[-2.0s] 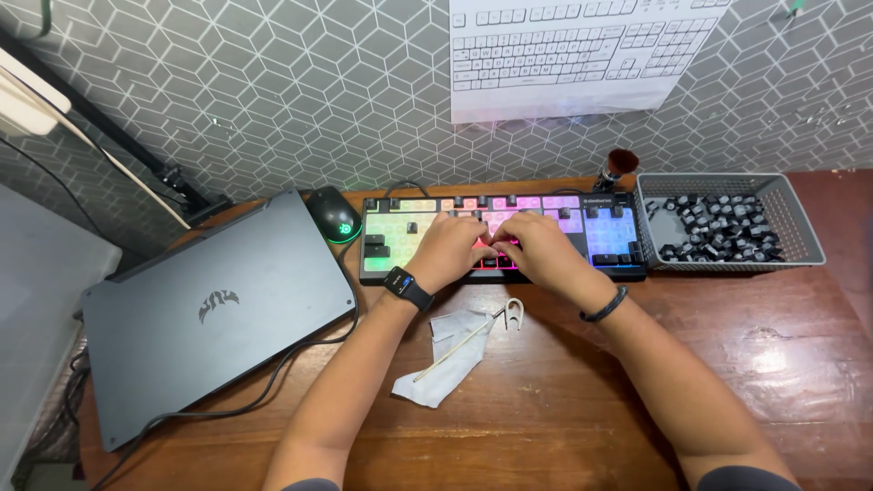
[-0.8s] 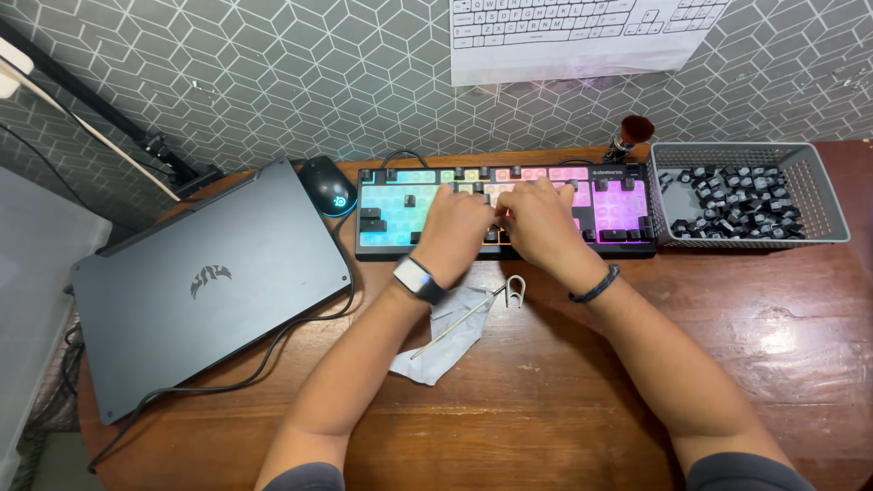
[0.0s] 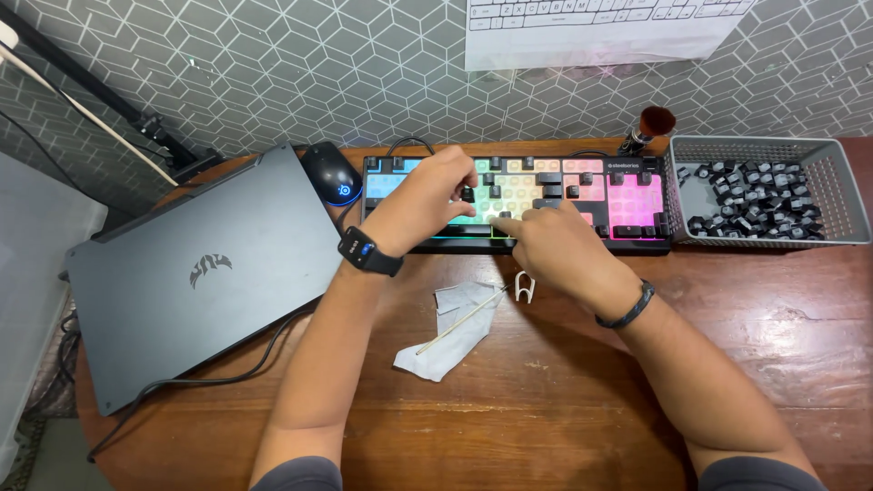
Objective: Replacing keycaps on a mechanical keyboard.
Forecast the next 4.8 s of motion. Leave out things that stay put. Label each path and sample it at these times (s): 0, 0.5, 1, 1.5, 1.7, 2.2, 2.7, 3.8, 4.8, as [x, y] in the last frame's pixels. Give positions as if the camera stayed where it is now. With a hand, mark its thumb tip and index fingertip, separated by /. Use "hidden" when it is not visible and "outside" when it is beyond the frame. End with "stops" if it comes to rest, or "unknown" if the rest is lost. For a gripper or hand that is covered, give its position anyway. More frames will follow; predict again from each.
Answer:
black keycap: [467, 195] [472, 198] [460, 196] [465, 201] [463, 209] [465, 212] [467, 216] hidden hidden
left hand: [473, 214]/[467, 186] [478, 215]/[473, 189] [454, 208]/[466, 192] [465, 211]/[470, 202] [464, 218]/[466, 208] [464, 222]/[466, 209] [463, 219]/[466, 211] [467, 218]/[472, 213] [464, 212]/[456, 205]
right hand: [523, 245]/[496, 225] [522, 239]/[498, 225] [519, 228]/[501, 212] [513, 237]/[495, 225] [506, 240]/[484, 225] stops

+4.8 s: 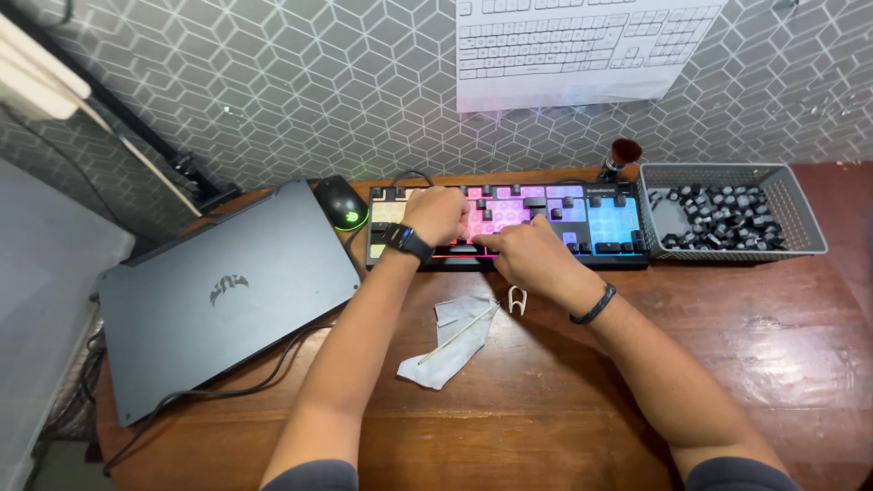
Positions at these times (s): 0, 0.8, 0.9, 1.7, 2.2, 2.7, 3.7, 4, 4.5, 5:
black keycap: hidden hidden hidden [463, 231] [466, 224] [471, 199] [464, 227] stops
left hand: [463, 230]/[456, 224] [459, 230]/[467, 226] [459, 230]/[460, 229] [460, 232]/[455, 230] [457, 228]/[455, 222] [466, 207]/[461, 203] [442, 225]/[449, 224] [444, 226]/[449, 224] [438, 221]/[450, 221] [450, 228]/[457, 229]
right hand: [501, 256]/[478, 243] [467, 234]/[470, 220] [465, 234]/[471, 222] [468, 238]/[473, 231] [470, 231]/[478, 222] [480, 198]/[476, 199] [467, 236]/[464, 227] [465, 229]/[466, 223] [465, 225]/[470, 219] [624, 162]/[635, 158]

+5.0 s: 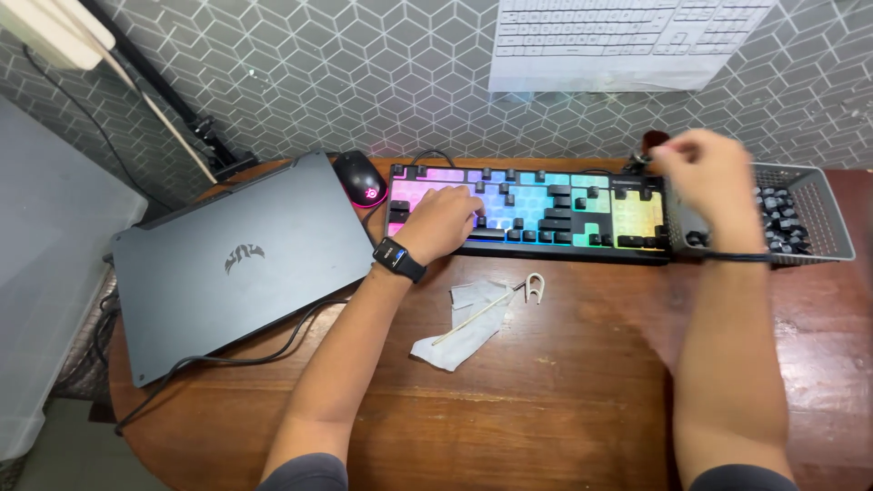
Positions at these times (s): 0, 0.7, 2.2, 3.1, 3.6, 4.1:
black keycap: hidden hidden [531, 227] [552, 277] [545, 217] [548, 165]
left hand: [470, 218]/[477, 219] [486, 224]/[481, 217] [541, 244]/[536, 218] [552, 297]/[542, 267] [529, 239]/[552, 204] [437, 208]/[429, 171]
right hand: [655, 158]/[666, 154] [709, 210]/[721, 196] [545, 220]/[537, 195] [570, 274]/[556, 241] [548, 233]/[544, 189] [548, 174]/[550, 155]

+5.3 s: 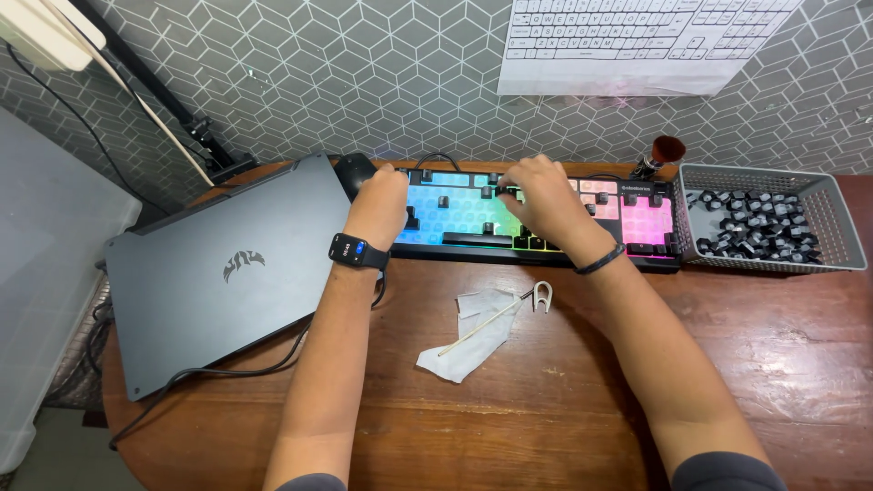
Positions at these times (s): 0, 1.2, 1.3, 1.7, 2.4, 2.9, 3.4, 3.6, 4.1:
black keycap: hidden hidden hidden hidden hidden [558, 228] [570, 257] [554, 228] [555, 216]
left hand: [394, 203]/[400, 193] [400, 200]/[404, 191] [402, 198]/[404, 191] [426, 196]/[411, 193] [430, 199]/[415, 190] [555, 255]/[558, 207] [575, 279]/[553, 250] [562, 250]/[547, 232] [552, 232]/[542, 216]
right hand: [503, 198]/[506, 185] [596, 156]/[604, 149] [678, 147]/[684, 148] [689, 206]/[695, 192] [721, 149]/[716, 161] [571, 224]/[561, 225] [586, 252]/[560, 259] [570, 233]/[551, 221] [577, 211]/[564, 198]

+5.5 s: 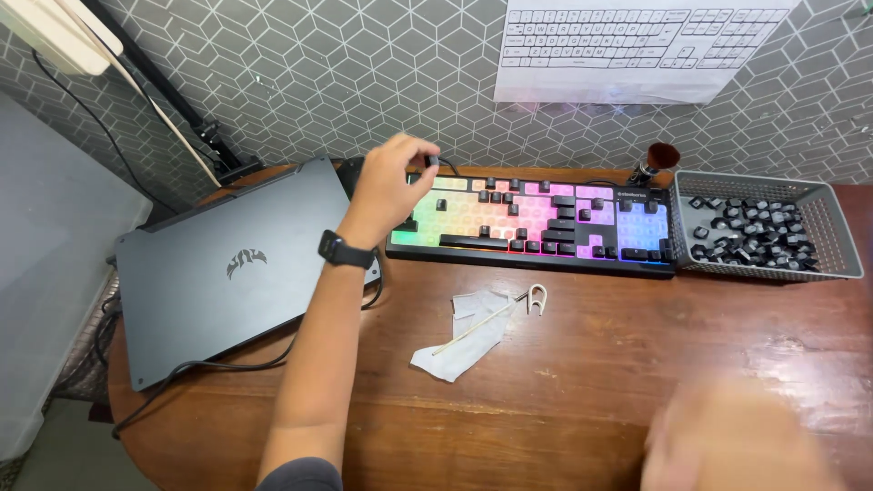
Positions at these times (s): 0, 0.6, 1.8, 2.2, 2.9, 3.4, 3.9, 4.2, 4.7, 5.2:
black keycap: [431, 160] [439, 182] [523, 212] [542, 231] [555, 241] [640, 207] [638, 234] [636, 233] stops
left hand: [434, 169]/[436, 151] [440, 190]/[440, 170] [525, 228]/[525, 186] [538, 246]/[549, 219] [545, 256]/[546, 231] [550, 251]/[559, 223] [513, 216]/[513, 197] [498, 210]/[496, 193] [496, 210]/[493, 192] [500, 216]/[495, 199]
right hand: [627, 349]/[630, 330] [609, 454]/[596, 444] [582, 213]/[574, 196] [574, 237]/[563, 214] [564, 251]/[560, 227] [649, 211]/[648, 194] [641, 238]/[640, 229] stops

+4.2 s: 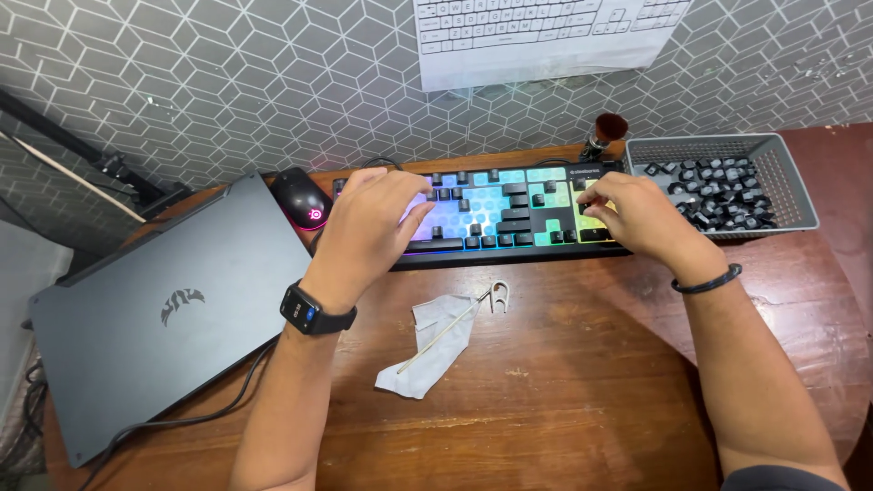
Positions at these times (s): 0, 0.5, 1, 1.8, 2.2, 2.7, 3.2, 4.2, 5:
black keycap: hidden hidden hidden hidden hidden hidden hidden [474, 185] [594, 130]
white keycap puller: [499, 295] [499, 295] [499, 295] [484, 307] [465, 180] [437, 181] [447, 170] [454, 187] [451, 170]
left hand: [432, 208]/[426, 190] [430, 208]/[424, 189] [436, 213]/[428, 196] [422, 212]/[419, 194] [422, 214]/[420, 190] [444, 205]/[438, 176] [442, 184]/[444, 175] [478, 200]/[478, 172] [441, 182]/[453, 165]
right hand: [588, 208]/[586, 201] [588, 215]/[583, 205] [592, 213]/[581, 203] [488, 310]/[481, 291] [466, 184]/[468, 174] [446, 185]/[453, 180] [456, 174]/[462, 168] [491, 176]/[487, 169] [594, 137]/[597, 121]

